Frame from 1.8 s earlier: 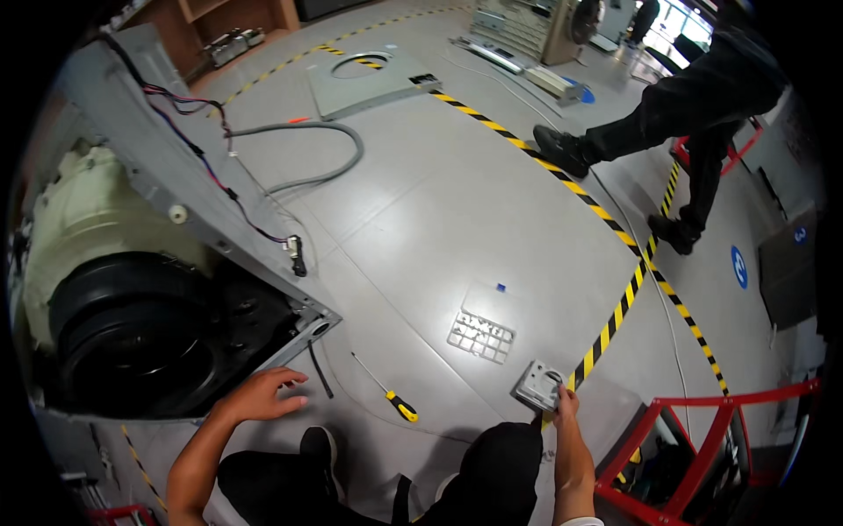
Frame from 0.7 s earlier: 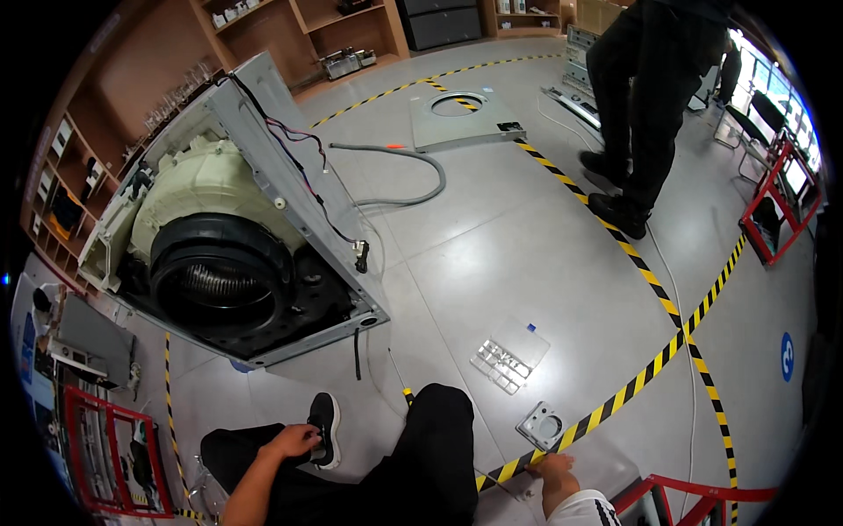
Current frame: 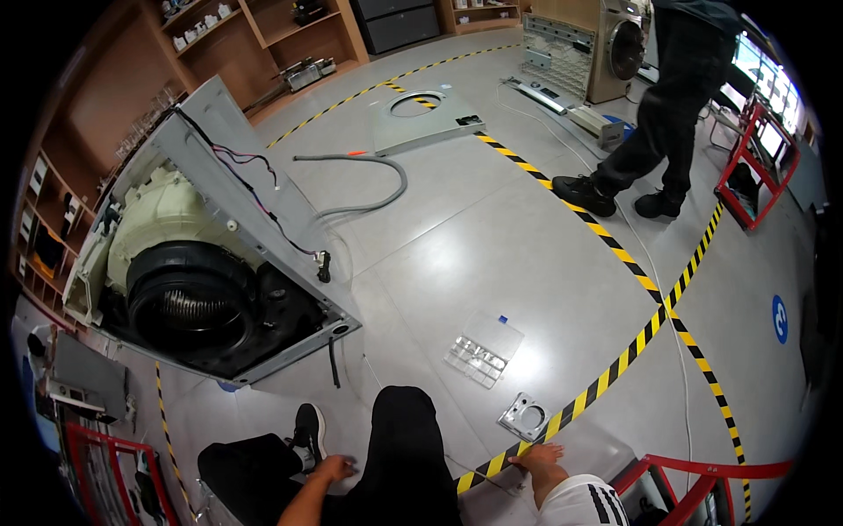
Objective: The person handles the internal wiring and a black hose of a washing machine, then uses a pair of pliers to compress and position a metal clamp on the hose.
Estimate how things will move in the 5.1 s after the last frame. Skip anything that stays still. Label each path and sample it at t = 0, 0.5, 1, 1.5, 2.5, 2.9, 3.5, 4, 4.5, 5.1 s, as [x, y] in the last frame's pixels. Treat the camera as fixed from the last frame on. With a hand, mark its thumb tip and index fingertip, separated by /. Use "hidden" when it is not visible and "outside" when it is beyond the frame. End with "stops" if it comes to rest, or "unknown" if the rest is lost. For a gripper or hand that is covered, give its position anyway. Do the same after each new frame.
left hand: [354, 473]/[353, 464] [372, 478]/[370, 478] [381, 478]/[381, 479] [408, 478]/[408, 478] [306, 445]/[311, 443] [201, 501]/[206, 505] [164, 431]/[176, 436] [100, 242]/[110, 230] [193, 74]/[196, 70] [276, 46]/[283, 47]
right hand: [511, 461]/[553, 443] [511, 461]/[550, 442] [512, 457]/[540, 444] [522, 471]/[536, 460] [563, 463]/[548, 463] outside outside [659, 334]/[646, 337] [678, 283]/[665, 290] [581, 180]/[572, 186]

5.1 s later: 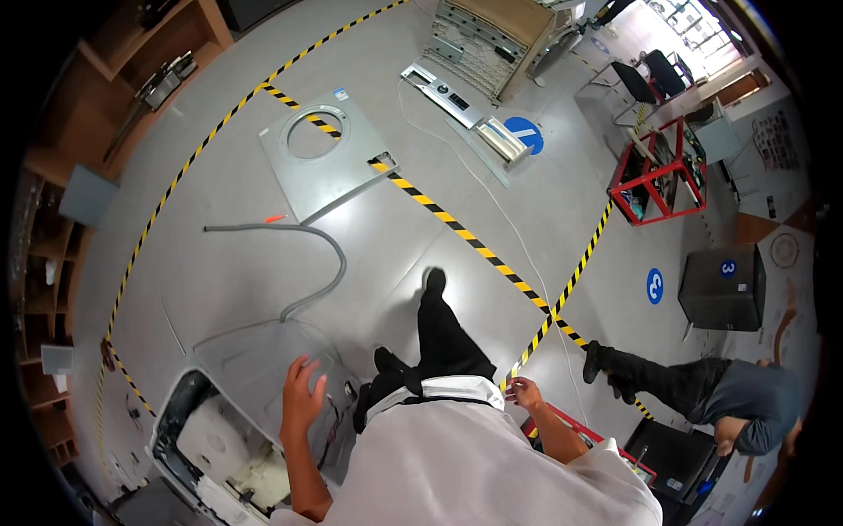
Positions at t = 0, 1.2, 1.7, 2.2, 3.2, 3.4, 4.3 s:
grey washer front panel with round opening: [325, 156] [325, 156] [325, 156] [325, 156] [325, 156] [339, 150] [307, 127]
left hand: [322, 379]/[315, 364] [323, 205]/[329, 211] [349, 260]/[355, 264] [424, 187]/[429, 191] [577, 160]/[582, 172] [580, 145]/[586, 154] [530, 156]/[536, 155]
right hand: [513, 383]/[508, 382] [507, 173]/[504, 177] [480, 117]/[481, 124] [408, 36]/[410, 40] [353, 124]/[348, 123] [353, 124]/[348, 123] [315, 107]/[317, 102]

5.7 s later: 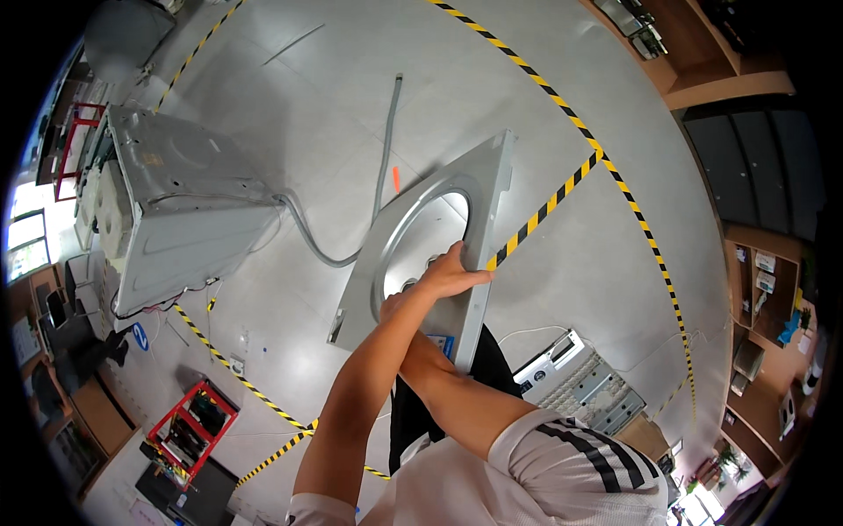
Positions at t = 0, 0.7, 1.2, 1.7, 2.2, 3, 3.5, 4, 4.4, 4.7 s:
grey washer front panel with round opening: [421, 250] [374, 284] [380, 289] [380, 323] [365, 325] [346, 334] [330, 345] [296, 366] [264, 376] [249, 359]
left hand: [491, 280]/[461, 247] [448, 294]/[439, 263] [442, 296]/[429, 265] [362, 325]/[353, 308] [404, 477]/[409, 478] [346, 466]/[351, 462] [342, 474]/[349, 470] [295, 469]/[301, 466] [297, 472]/[303, 470] [282, 467]/[288, 465]
right hand: [422, 363]/[393, 335] [426, 370]/[423, 371] [421, 236]/[424, 249] [416, 244]/[420, 239] [394, 256]/[405, 246] [377, 291]/[383, 278] [355, 295]/[365, 283] [330, 322]/[339, 311] [290, 332]/[300, 325] [274, 322]/[279, 317]

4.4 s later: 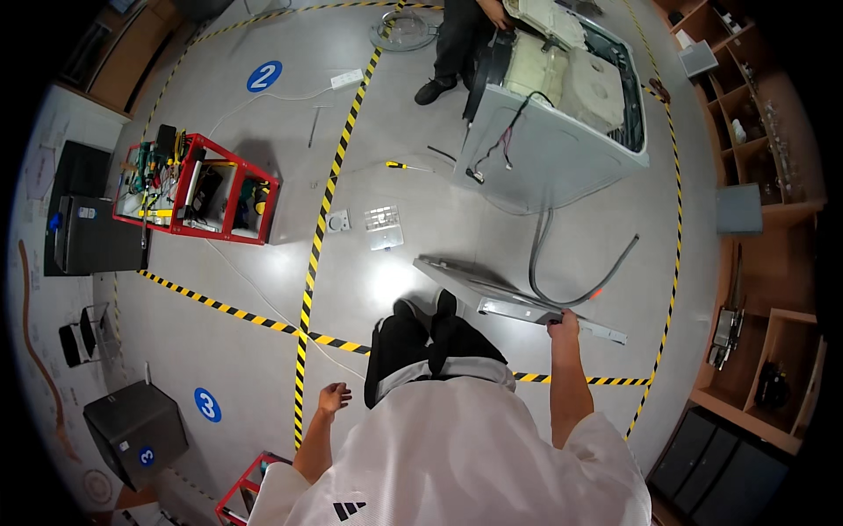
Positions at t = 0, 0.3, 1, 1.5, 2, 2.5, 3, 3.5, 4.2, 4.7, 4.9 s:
grey washer front panel with round opening: [514, 302] [514, 277] [524, 248] [533, 229] [532, 198] [530, 183] [527, 186] [523, 197] [515, 172] [532, 175] [536, 170]
left hand: [344, 383]/[346, 384] [329, 361]/[332, 364] [306, 306]/[309, 312] [324, 307]/[326, 313] [322, 306]/[325, 311] [325, 306]/[328, 312] [329, 314]/[332, 319] [308, 342]/[311, 347] [291, 205]/[292, 213] [298, 152]/[296, 162] [296, 140]/[294, 150]
right hand: [563, 305]/[564, 307] [552, 284]/[550, 284] [536, 250]/[538, 255] [541, 235]/[545, 240] [548, 204]/[543, 208] [545, 190]/[545, 197] [537, 199]/[539, 203] [549, 201]/[545, 208] [540, 211]/[542, 214] [540, 215]/[549, 217] [545, 210]/[553, 212]

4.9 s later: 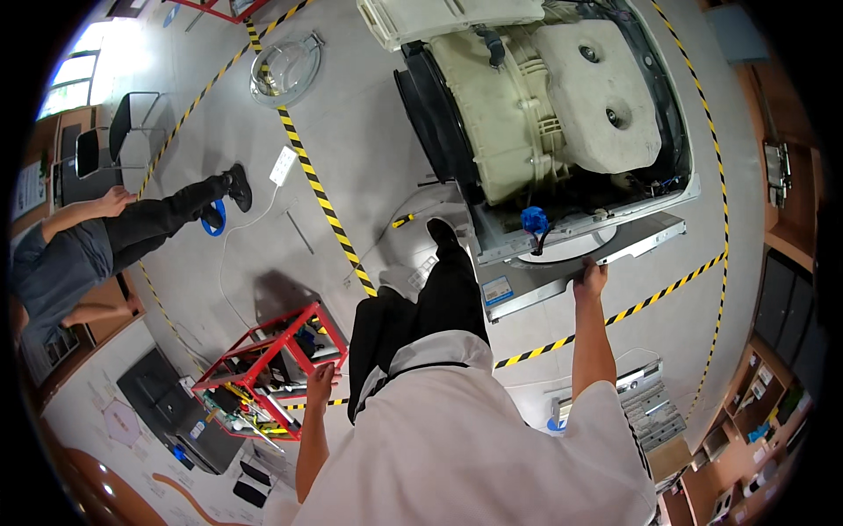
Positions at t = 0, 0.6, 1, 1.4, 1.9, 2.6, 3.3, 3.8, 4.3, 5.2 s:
grey washer front panel with round opening: [566, 263] [557, 251] [537, 268] [503, 263] stops
multicolored wiring harness with connectors: [540, 241] [540, 241] [540, 241] [540, 241] [540, 241] [487, 272] [466, 283] [495, 274] [489, 295] [439, 303]
left hand: [330, 365]/[334, 363] [300, 334]/[304, 334] [223, 262]/[228, 263] [248, 237]/[252, 239] [262, 224]/[266, 228] [281, 179]/[286, 180] [370, 214]/[384, 205] [423, 210]/[429, 189] [443, 195]/[442, 198] [453, 184]/[464, 177]
right hand: [586, 258]/[594, 251] [577, 232]/[589, 231] [597, 256]/[592, 249] [527, 262]/[540, 251] [507, 256]/[511, 256] [515, 271]/[513, 273] [523, 281]/[509, 280] [536, 276]/[514, 267] [529, 294]/[510, 292] [526, 270]/[519, 259]

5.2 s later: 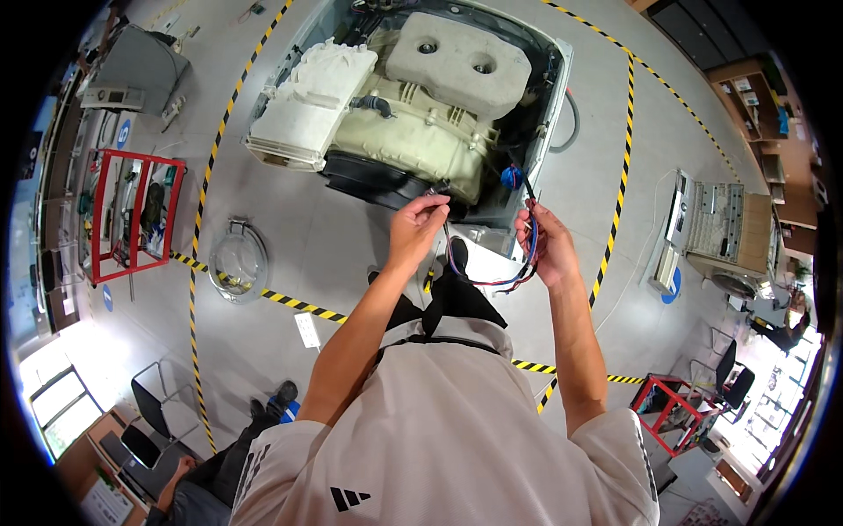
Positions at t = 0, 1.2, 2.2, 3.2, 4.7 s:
multicolored wiring harness with connectors: [520, 270] [480, 183] [458, 194] [459, 178] [417, 158]
left hand: [445, 208]/[446, 197] [439, 79]/[438, 45] [449, 277]/[449, 256] [420, 246]/[415, 231] [370, 230]/[367, 221]
right hand: [539, 206]/[528, 205] [506, 214]/[497, 207] [480, 188]/[458, 190] [442, 247]/[439, 229] [395, 228]/[398, 215]

